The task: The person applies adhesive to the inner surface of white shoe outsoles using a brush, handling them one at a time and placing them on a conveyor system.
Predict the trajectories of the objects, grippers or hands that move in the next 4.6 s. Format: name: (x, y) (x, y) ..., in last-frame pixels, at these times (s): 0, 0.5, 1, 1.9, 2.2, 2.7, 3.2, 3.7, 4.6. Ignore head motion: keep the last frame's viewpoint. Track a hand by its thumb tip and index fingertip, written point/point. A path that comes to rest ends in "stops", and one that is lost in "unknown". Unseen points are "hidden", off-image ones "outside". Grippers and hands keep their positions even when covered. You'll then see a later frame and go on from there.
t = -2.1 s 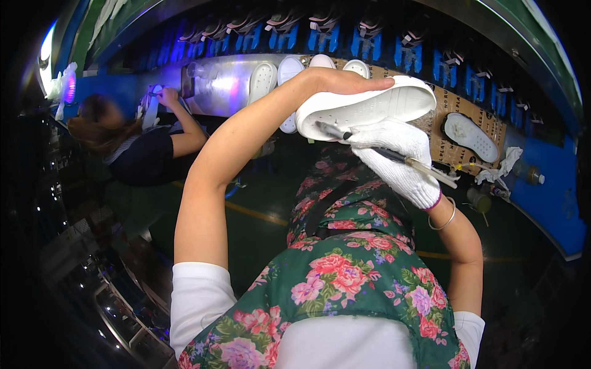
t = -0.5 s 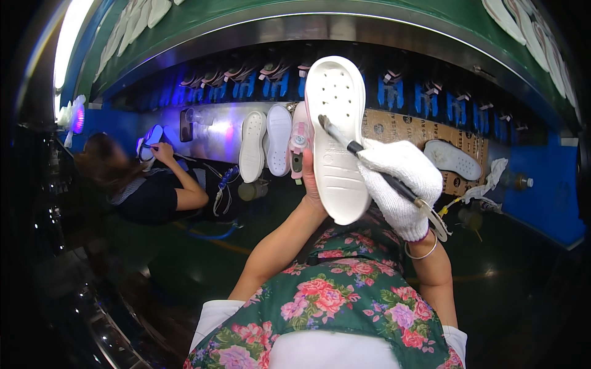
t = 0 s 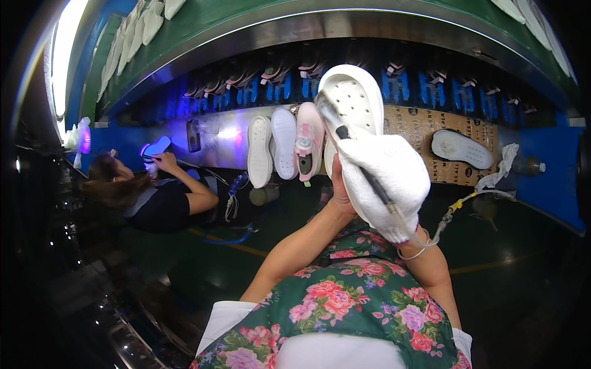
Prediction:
glue brush with feed tube: (356, 155) (363, 148) (353, 168) (357, 193) (360, 201) (355, 210) (376, 183) (426, 158) (408, 172)
white outsole with pink trim: (353, 134) (342, 132) (334, 114) (338, 105) (350, 105) (393, 117) (377, 106) (380, 131) outside
left hand: (328, 151)/(374, 138) (320, 145)/(361, 126) (306, 135)/(362, 116) (293, 118)/(361, 106) (294, 106)/(371, 97) (314, 92)/(387, 99) (316, 86)/(381, 90) (341, 123)/(385, 123) outside
right hand: (355, 164)/(352, 143) (354, 166)/(357, 146) (355, 175)/(351, 161) (356, 196)/(352, 185) (356, 201)/(353, 194) (356, 215)/(350, 205) (360, 191)/(359, 179) (418, 159)/(421, 145) (408, 172)/(409, 163)

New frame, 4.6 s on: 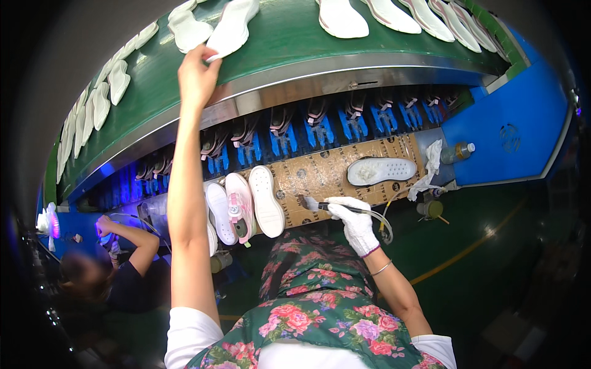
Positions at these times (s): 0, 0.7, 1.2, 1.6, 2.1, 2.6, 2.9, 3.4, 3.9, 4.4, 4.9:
glue brush with feed tube: (334, 208) (282, 212) (286, 198) (283, 201) (271, 234) (278, 240) (272, 246) (282, 239) (278, 247) (281, 233) (280, 229)
white outsole with pink trim: (341, 16) (284, 246) (286, 222) (275, 221) (259, 210) (233, 201) (228, 197) (247, 179) (286, 182) (292, 196) (284, 184)
left hand: (223, 63)/(217, 56) (243, 195)/(266, 191) (246, 219)/(298, 201) (237, 217)/(281, 192) (223, 212)/(267, 190) (207, 206)/(256, 191) (201, 202)/(245, 181) (211, 173)/(265, 164) (262, 160)/(293, 178) (294, 177)/(289, 181) (272, 154)/(284, 172)
right hand: (334, 208)/(333, 200) (287, 219)/(281, 205) (288, 206)/(279, 195) (283, 213)/(274, 204) (275, 242)/(261, 236) (276, 247)/(264, 243) (276, 251)/(264, 247) (278, 247)/(267, 243) (279, 258)/(267, 254) (279, 241)/(271, 235) (284, 233)/(276, 223)

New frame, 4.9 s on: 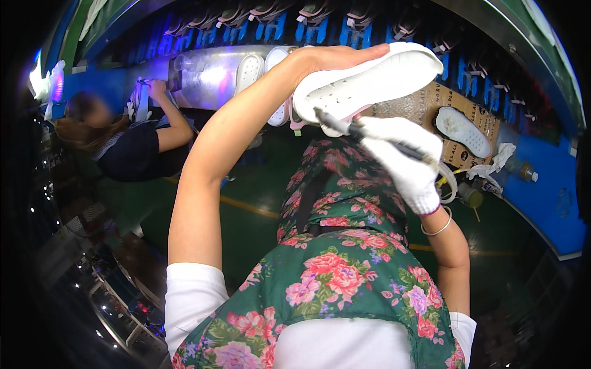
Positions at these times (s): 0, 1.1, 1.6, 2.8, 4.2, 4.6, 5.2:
glue brush with feed tube: (371, 137) (410, 133) (403, 104) (394, 125) (381, 162) (459, 115) (434, 152)
white outsole with pink trim: (368, 86) (359, 89) (376, 85) (353, 55) (412, 75) (391, 94) hidden
left hand: (390, 45)/(380, 73) (329, 104)/(378, 76) (348, 99)/(392, 97) (317, 57)/(389, 58) (359, 37)/(415, 67) (356, 68)/(407, 95) unknown
right hand: (372, 144)/(369, 127) (402, 139)/(408, 121) (393, 120)/(397, 91) (389, 141)/(388, 125) (383, 164)/(384, 151) (447, 120)/(452, 108) (433, 153)/(437, 145)

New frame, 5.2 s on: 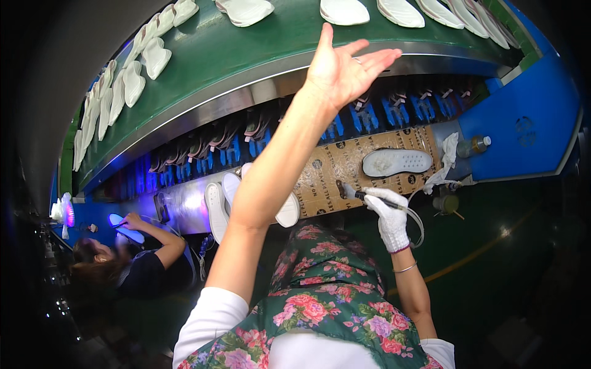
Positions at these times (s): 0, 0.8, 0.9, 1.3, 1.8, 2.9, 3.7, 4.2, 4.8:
glue brush with feed tube: (368, 197) (352, 177) (320, 186) (288, 193) (278, 191) (269, 226) (274, 237) (283, 226) (280, 239)
white outsole with pink trim: (344, 9) (219, 205) (244, 226) (287, 232) (272, 210) (233, 193) (225, 183) (242, 179) (266, 191)
left hand: (317, 20)/(361, 35) (160, 170)/(166, 157) (211, 176)/(223, 166) (263, 212)/(318, 211) (257, 203)/(300, 179) (209, 201)/(265, 181) (200, 184)/(246, 164) (220, 158)/(275, 154) (281, 154)/(297, 166)
right hand: (367, 199)/(368, 191) (363, 181)/(359, 169) (333, 190)/(328, 178) (296, 199)/(292, 186) (282, 202)/(266, 193) (277, 234)/(262, 231) (280, 244)/(267, 239) (286, 236)/(272, 232) (284, 247)/(272, 244)

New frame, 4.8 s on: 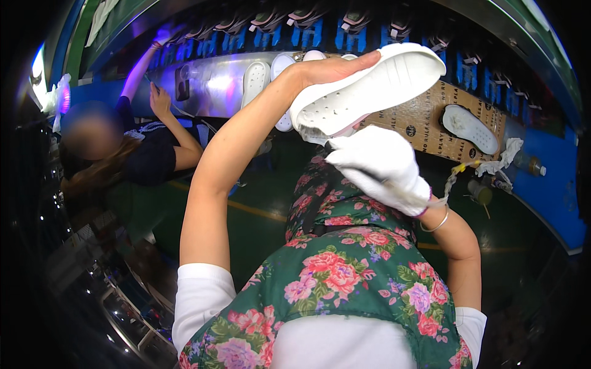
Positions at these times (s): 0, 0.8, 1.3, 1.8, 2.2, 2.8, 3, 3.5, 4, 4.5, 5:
glue brush with feed tube: (347, 155) (357, 155) (402, 88) (375, 121) (371, 103) (363, 93) (339, 94) (364, 92) (343, 133) (364, 128) (347, 167)
white outsole with pink trim: (368, 89) (357, 84) (355, 79) (338, 99) (332, 86) (348, 85) (343, 69) (322, 62) (318, 50) (332, 55) (381, 58)
left hand: (377, 54)/(380, 77) (382, 51)/(365, 79) (338, 50)/(378, 64) (300, 83)/(342, 70) (291, 94)/(351, 72) (316, 95)/(366, 81) (312, 92)/(367, 76) (285, 76)/(347, 48) (276, 68)/(353, 48) (272, 59)/(352, 47) (291, 43)/(376, 47)
right hand: (345, 166)/(336, 158) (354, 166)/(342, 157) (401, 93)/(401, 80) (375, 127)/(371, 119) (372, 120)/(370, 102) (359, 105)/(362, 83) (348, 117)/(346, 96) (363, 109)/(359, 93) (341, 144)/(329, 131) (358, 141)/(354, 127) (346, 179)/(341, 173)

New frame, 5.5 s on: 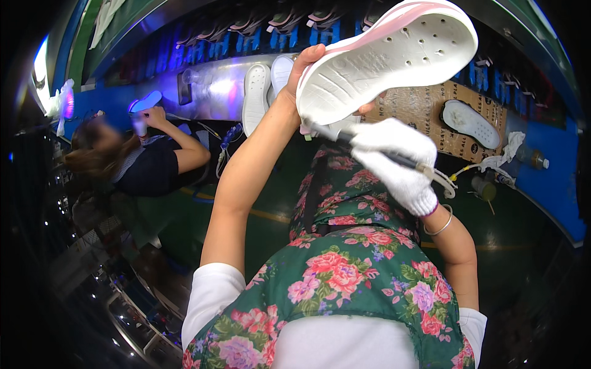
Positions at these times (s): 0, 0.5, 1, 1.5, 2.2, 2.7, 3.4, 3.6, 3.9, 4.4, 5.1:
glue brush with feed tube: (362, 144) (447, 85) (484, 155) (439, 135) (417, 109) (363, 107) (362, 80) (327, 118) (321, 123) (318, 142) (332, 134)
white outsole with pink trim: (386, 63) (390, 90) (508, 13) outside outside hidden hidden hidden hidden hidden hidden
white outsole with pink trim: hidden hidden hidden hidden (269, 110) (346, 146) (330, 118) (321, 105) (305, 95) (274, 76) (298, 52)
left hand: (303, 39)/(381, 49) (338, 75)/(392, 89) (378, 11)/(468, 23) outside (222, 55)/(242, 46) (306, 118)/(374, 136) (282, 101)/(361, 101) (280, 90)/(337, 76) (258, 88)/(324, 70) (244, 84)/(305, 67) (256, 44)/(330, 46)
right hand: (359, 154)/(357, 142) (435, 80)/(438, 67) (490, 171)/(498, 159) (444, 138)/(445, 129) (422, 121)/(424, 103) (367, 118)/(366, 102) (356, 94)/(353, 76) (331, 133)/(317, 117) (324, 138)/(306, 123) (318, 153)/(307, 141) (330, 144)/(321, 132)

